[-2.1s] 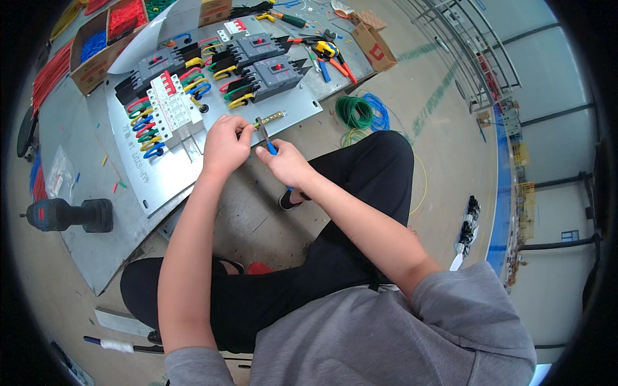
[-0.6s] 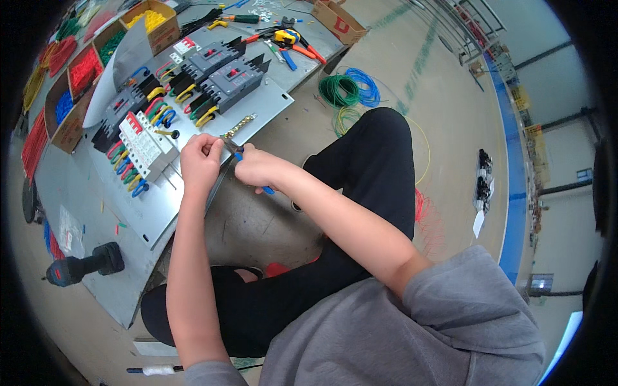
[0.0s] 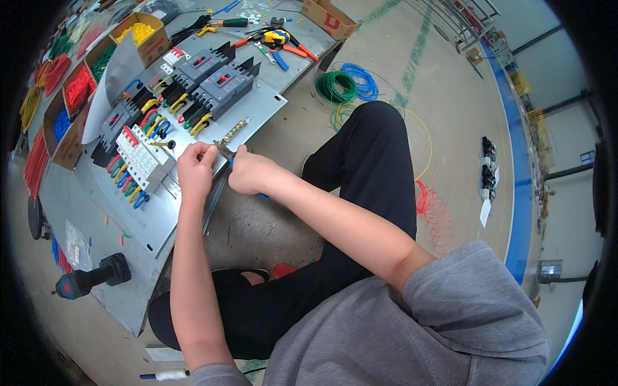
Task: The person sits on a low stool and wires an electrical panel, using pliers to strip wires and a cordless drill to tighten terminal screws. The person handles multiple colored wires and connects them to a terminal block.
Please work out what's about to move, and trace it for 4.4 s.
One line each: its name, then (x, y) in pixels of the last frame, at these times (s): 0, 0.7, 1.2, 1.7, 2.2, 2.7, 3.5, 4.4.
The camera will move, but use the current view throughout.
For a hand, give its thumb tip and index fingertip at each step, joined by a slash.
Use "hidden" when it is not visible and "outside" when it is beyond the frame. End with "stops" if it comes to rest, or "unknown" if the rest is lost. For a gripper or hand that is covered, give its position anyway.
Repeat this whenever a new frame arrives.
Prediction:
blue-handled cutting pliers: (230, 158) (233, 159) (220, 136) (237, 159) (236, 161) (246, 167) (199, 126) (213, 120)
left hand: (214, 147)/(213, 151) (214, 150)/(212, 154) (218, 148)/(216, 151) (216, 155)/(214, 144) (267, 191)/(257, 169) (268, 184)/(238, 156) (217, 156)/(216, 153) (217, 157)/(216, 155)
right hand: (237, 175)/(246, 157) (234, 173)/(241, 167) (193, 125)/(230, 150) (234, 172)/(248, 152) (226, 154)/(240, 159) (247, 175)/(220, 145) (182, 134)/(194, 126) (202, 126)/(193, 102)

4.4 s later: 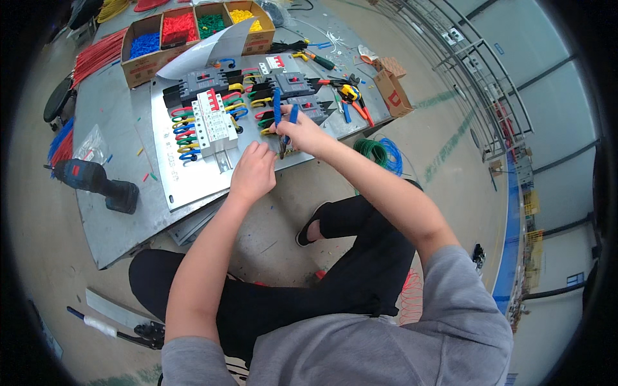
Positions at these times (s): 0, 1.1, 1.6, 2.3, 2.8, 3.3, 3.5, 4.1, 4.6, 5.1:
blue-handled cutting pliers: (285, 130) (273, 168) (300, 155) (330, 177) (322, 183) (326, 180) (320, 182) (310, 186) (333, 222) (319, 235)
left hand: (273, 160)/(272, 159) (274, 169)/(273, 161) (285, 162)/(271, 160) (281, 156)/(279, 153) (282, 157)/(278, 152) (277, 156)/(276, 150) (277, 156)/(279, 149) (303, 199)/(296, 184) (305, 195)/(297, 168) (307, 224)/(311, 221)
right hand: (277, 130)/(275, 107) (272, 193)/(253, 182) (308, 164)/(305, 153) (331, 195)/(330, 192) (323, 202)/(323, 200) (326, 197)/(325, 195) (319, 198)/(320, 195) (318, 222)/(314, 187) (389, 239)/(320, 222) (341, 249)/(334, 244)

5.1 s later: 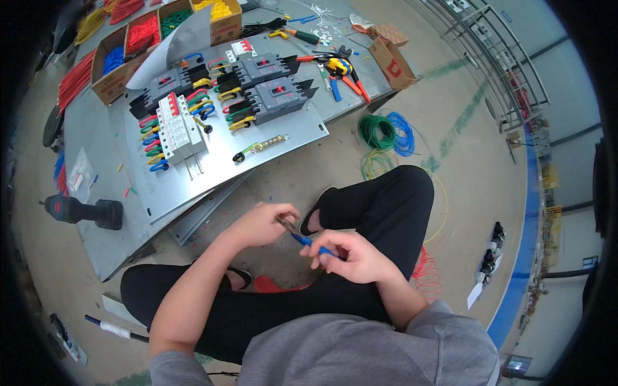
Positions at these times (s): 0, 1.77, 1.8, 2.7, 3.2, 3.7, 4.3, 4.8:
blue-handled cutting pliers: (301, 238) (270, 174) (271, 174) (262, 168) (262, 173) (274, 162) (269, 170) (260, 171)
left hand: (292, 224)/(298, 219) (250, 151)/(249, 149) stops
right hand: (322, 257)/(312, 253) (283, 203)/(276, 184) (283, 203)/(276, 184) (268, 194)/(276, 167) (265, 187)/(272, 177) (292, 175)/(290, 163) (281, 182)/(276, 161) (261, 184)/(259, 172)

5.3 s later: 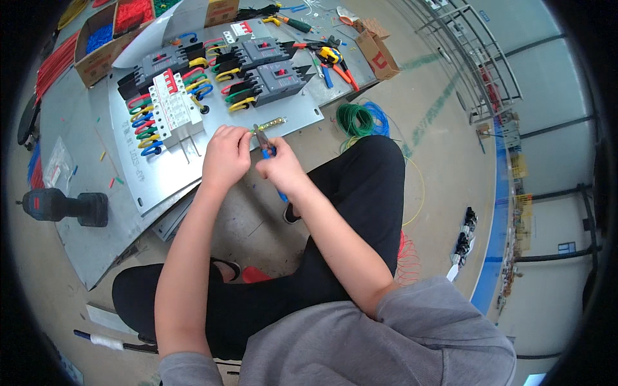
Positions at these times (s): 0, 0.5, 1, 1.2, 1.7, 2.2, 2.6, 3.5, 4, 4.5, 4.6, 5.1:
blue-handled cutting pliers: (267, 150) (347, 127) (362, 90) (332, 87) (326, 78) stops
left hand: (249, 135)/(248, 135) (252, 133)/(248, 137) (255, 130)/(238, 143) (246, 134)/(233, 146) (245, 138)/(236, 146) (258, 133)/(253, 131) (232, 158)/(226, 164) (214, 167)/(203, 181) (238, 150)/(230, 137) (237, 146)/(232, 142) stops
right hand: (264, 167)/(262, 150) (348, 129)/(336, 118) (350, 101)/(351, 96) (323, 102)/(330, 90) (304, 95)/(310, 87) (301, 100)/(306, 99) (301, 105)/(307, 104) (571, 219)/(560, 222) (567, 222)/(563, 228) (564, 227)/(566, 234) (563, 229)/(567, 235) (561, 229)/(571, 237)

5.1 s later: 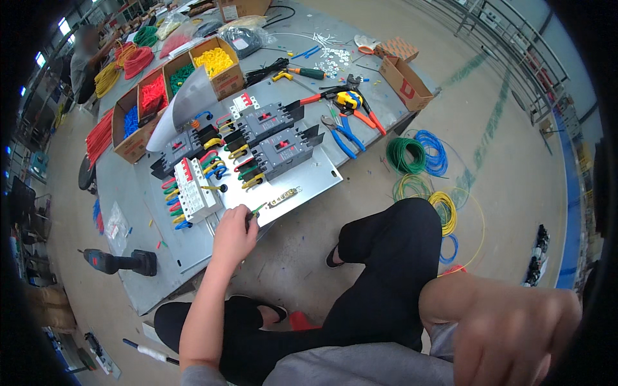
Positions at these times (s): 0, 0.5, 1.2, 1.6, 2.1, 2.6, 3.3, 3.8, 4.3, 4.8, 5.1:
cordless drill: (120, 262) (120, 262) (120, 262) (120, 262) (120, 262) (120, 262) (103, 296) (115, 266) (120, 258) stops
left hand: (253, 220)/(247, 217) (250, 224)/(243, 222) (292, 275)/(282, 276) (300, 303)/(295, 305) (314, 344)/(311, 344) (207, 264)/(207, 271) (113, 286)/(108, 287) (125, 258)/(121, 257) (129, 254)/(125, 252) (169, 266)/(165, 265) (250, 269)/(248, 263)

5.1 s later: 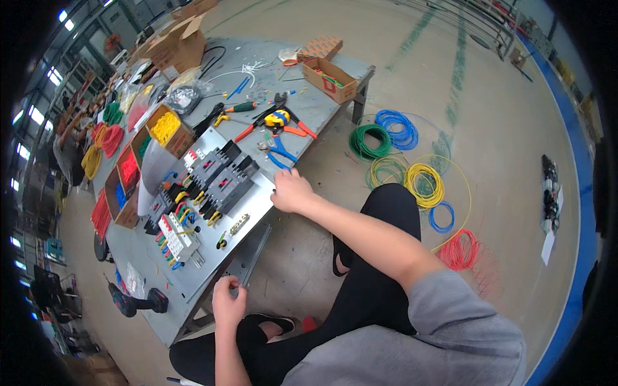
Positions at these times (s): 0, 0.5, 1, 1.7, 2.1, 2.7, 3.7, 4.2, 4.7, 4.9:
blue-handled cutting pliers: (277, 153) (272, 148) (312, 109) stops
metal panel with circuit breakers: (203, 214) (203, 214) (203, 214) (203, 214) (203, 214) (203, 214) (206, 211) (165, 178) (156, 167) (155, 164)
left hand: (236, 285)/(233, 280) (234, 256)/(215, 235) (235, 252)/(224, 233) (237, 248)/(227, 236) (238, 248)/(228, 238) (236, 250)/(225, 240) (228, 254)/(217, 239) (164, 221)/(152, 197) (139, 220)/(131, 193) (139, 218)/(132, 192)
right hand: (274, 194)/(278, 174) (280, 163)/(286, 145) (306, 121)/(321, 113) (300, 136)/(308, 121) (308, 122)/(315, 115) (277, 207)/(278, 209) (252, 222)/(249, 225) (202, 187)/(192, 184) (186, 195)/(176, 192) (187, 191)/(178, 189)

